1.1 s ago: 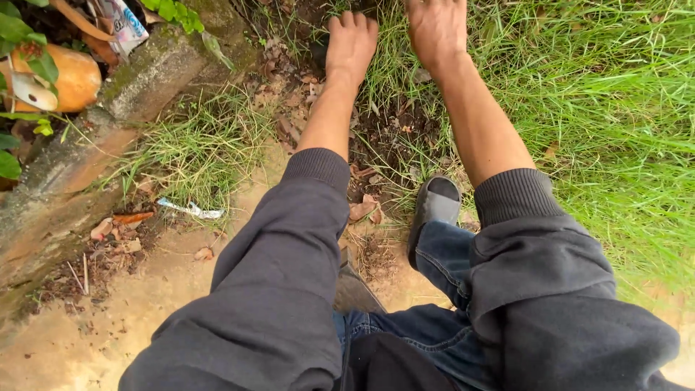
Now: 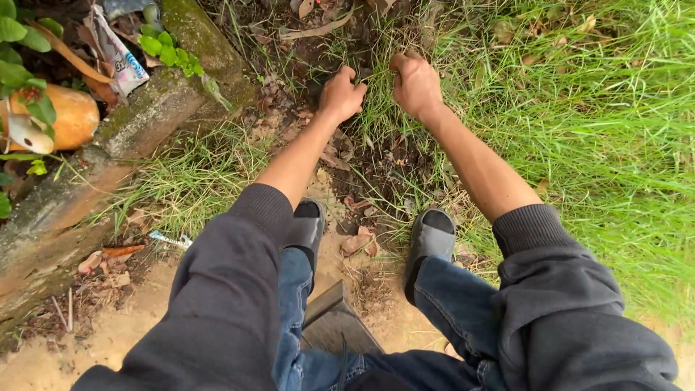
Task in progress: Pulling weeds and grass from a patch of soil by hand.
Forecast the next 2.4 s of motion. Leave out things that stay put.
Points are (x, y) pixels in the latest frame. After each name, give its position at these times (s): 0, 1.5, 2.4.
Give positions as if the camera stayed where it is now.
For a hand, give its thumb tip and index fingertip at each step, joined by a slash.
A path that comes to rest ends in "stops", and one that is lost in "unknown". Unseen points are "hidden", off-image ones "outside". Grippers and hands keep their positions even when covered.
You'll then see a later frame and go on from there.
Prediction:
small tuft of green grass: (384, 83) (374, 110) (261, 163)
left hand: (362, 88)/(356, 78) (358, 101)/(357, 120) (240, 158)/(249, 163)
right hand: (410, 78)/(390, 72) (392, 98)/(391, 116) (285, 153)/(282, 164)

